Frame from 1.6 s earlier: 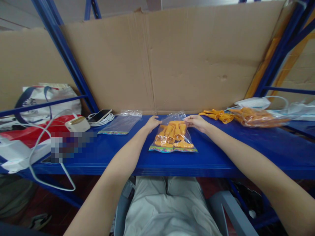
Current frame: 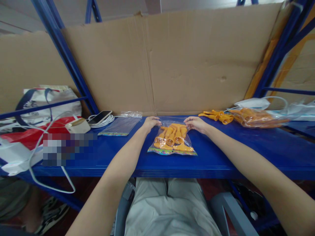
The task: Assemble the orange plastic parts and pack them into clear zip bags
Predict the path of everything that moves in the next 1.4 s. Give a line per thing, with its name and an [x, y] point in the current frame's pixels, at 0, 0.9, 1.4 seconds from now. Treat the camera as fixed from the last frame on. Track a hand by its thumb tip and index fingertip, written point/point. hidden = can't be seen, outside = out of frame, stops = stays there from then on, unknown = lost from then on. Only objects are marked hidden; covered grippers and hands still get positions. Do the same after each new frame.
left hand: [162, 123]/[160, 119] [161, 125]/[161, 122] [157, 125]/[160, 127]

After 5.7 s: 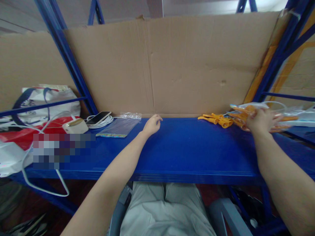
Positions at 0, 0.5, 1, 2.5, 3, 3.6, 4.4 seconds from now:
clear zip bag with green strip: [120, 126] [120, 126] [120, 126] [143, 124] [161, 124] stops
orange plastic part: hidden hidden [207, 119] [199, 121] [200, 123] [189, 122] [184, 127]
left hand: [158, 121]/[163, 122] [158, 121]/[163, 123] [158, 124]/[160, 122] [151, 132]/[160, 128] [157, 131]/[168, 129] [161, 131]/[163, 129] [161, 129]/[159, 126]

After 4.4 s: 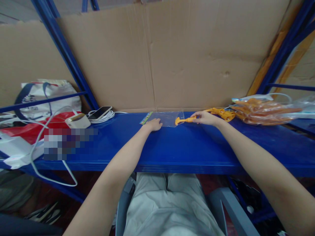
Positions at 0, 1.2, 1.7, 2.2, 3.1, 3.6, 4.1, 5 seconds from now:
clear zip bag with green strip: [163, 119] [163, 119] [167, 121] [179, 121] [169, 119] [166, 119] [168, 120] [172, 124]
orange plastic part: [186, 121] [182, 121] [174, 123] [173, 121] [159, 122] [160, 121] [161, 122] [164, 125]
orange plastic part: hidden [213, 111] [213, 111] [213, 111] [213, 111] [213, 111] [211, 113] [183, 120]
left hand: [162, 123]/[160, 120] [178, 122]/[180, 123] [150, 117]/[146, 116] [157, 123]/[163, 119] [153, 119]/[153, 114] [158, 118]/[158, 119] [160, 119]/[161, 119] [162, 121]/[164, 117]
right hand: [190, 121]/[189, 119] [179, 123]/[180, 122] [179, 127]/[180, 126] [180, 125]/[180, 124] [202, 113]/[201, 112] [215, 115]/[218, 110] [211, 117]/[213, 114] [188, 122]/[186, 120]

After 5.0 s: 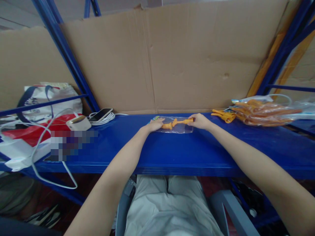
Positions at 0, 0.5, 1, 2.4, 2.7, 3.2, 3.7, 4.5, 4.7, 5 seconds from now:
clear zip bag with green strip: [172, 125] [177, 126] [179, 126] [170, 122] [167, 122] [166, 123] [168, 124] [172, 126] stops
orange plastic part: [164, 127] [168, 129] [168, 129] [160, 128] [158, 128] [159, 127] [160, 128] [162, 129] stops
orange plastic part: [183, 122] [177, 124] [172, 123] [162, 120] [160, 120] [161, 120] [163, 121] [165, 122] stops
orange plastic part: [221, 113] [221, 113] [221, 113] [219, 113] [212, 119] [199, 120] [189, 119] [182, 121] stops
left hand: [163, 123]/[165, 119] [165, 118]/[168, 114] [165, 116]/[169, 114] [155, 124]/[160, 119] [152, 124]/[156, 120] [156, 121]/[160, 120] unknown
right hand: [188, 124]/[186, 122] [180, 129]/[179, 126] [178, 126]/[176, 120] [218, 117]/[221, 115] [209, 113]/[209, 115] [200, 121]/[199, 120] [194, 121]/[192, 121] [187, 121]/[186, 122] stops

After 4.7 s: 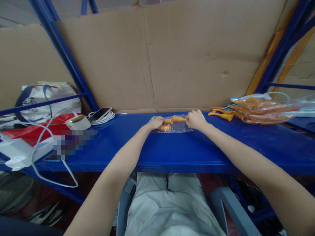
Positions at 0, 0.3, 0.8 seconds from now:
left hand: [162, 120]/[165, 123] [164, 119]/[167, 121] [163, 117]/[165, 114]
right hand: [187, 120]/[187, 121] [187, 120]/[187, 122] [183, 121]/[180, 119]

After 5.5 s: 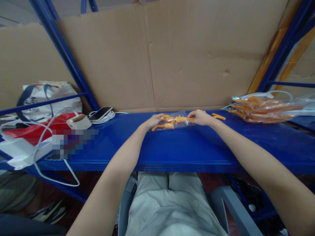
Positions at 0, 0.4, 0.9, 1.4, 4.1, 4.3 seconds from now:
orange plastic part: [217, 117] [217, 117] [217, 117] [217, 117] [184, 122] [183, 121]
left hand: [164, 117]/[167, 114] [166, 113]/[170, 116] [167, 112]/[172, 117] [164, 115]/[167, 113] unknown
right hand: [188, 120]/[186, 120] [184, 120]/[185, 121] [181, 122]/[179, 119] [182, 121]/[181, 123] [183, 119]/[181, 117] [185, 117]/[183, 116]

